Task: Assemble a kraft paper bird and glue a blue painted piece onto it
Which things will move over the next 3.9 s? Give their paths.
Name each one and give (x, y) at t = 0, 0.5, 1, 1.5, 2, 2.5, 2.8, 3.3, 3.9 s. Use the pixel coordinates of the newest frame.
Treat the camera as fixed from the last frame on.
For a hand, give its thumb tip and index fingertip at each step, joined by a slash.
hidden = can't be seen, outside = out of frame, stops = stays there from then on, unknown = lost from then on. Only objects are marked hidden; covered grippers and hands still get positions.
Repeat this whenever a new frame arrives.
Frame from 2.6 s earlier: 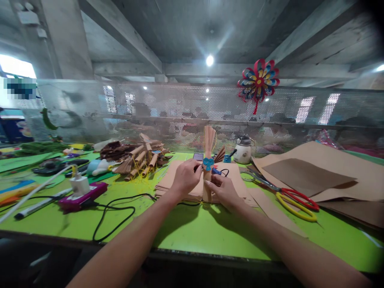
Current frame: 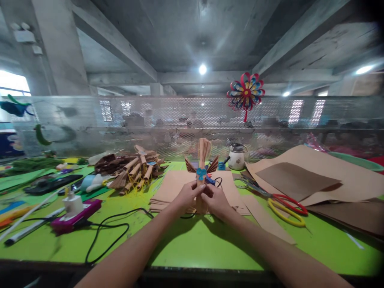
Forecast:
kraft paper bird with blue piece: (202, 173) (208, 178) (216, 185) (216, 185) (217, 183) (209, 176) stops
left hand: (206, 184)/(208, 183) (209, 190)/(211, 193) (214, 199)/(216, 203) (214, 198)/(214, 199) (213, 195)/(213, 194) (210, 188)/(211, 190) (209, 188)/(211, 189) (206, 183)/(209, 184) (207, 183)/(210, 185)
right hand: (200, 194)/(200, 193) (229, 166)/(225, 165) (242, 163)/(234, 166) (226, 170)/(227, 169) (224, 168)/(227, 173) (226, 166)/(224, 170) (222, 169)/(220, 172) stops

